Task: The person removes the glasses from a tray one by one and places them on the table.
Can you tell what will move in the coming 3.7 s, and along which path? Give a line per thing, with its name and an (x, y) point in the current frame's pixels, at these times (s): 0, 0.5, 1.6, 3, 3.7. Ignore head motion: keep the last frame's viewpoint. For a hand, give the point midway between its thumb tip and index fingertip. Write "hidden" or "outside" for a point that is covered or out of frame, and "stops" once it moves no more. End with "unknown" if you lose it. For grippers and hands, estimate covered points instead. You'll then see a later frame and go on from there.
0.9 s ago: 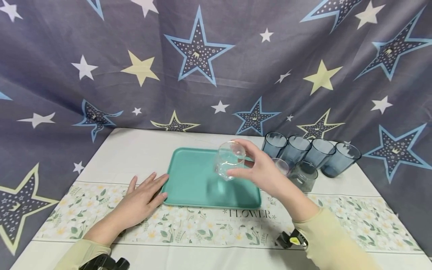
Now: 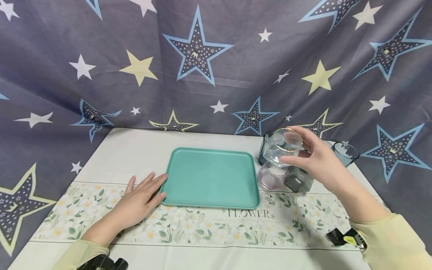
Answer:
clear glass cup: (282, 148) (312, 150) (342, 158) (329, 179) (329, 179)
right hand: (278, 141) (308, 142) (339, 151) (327, 169) (326, 171)

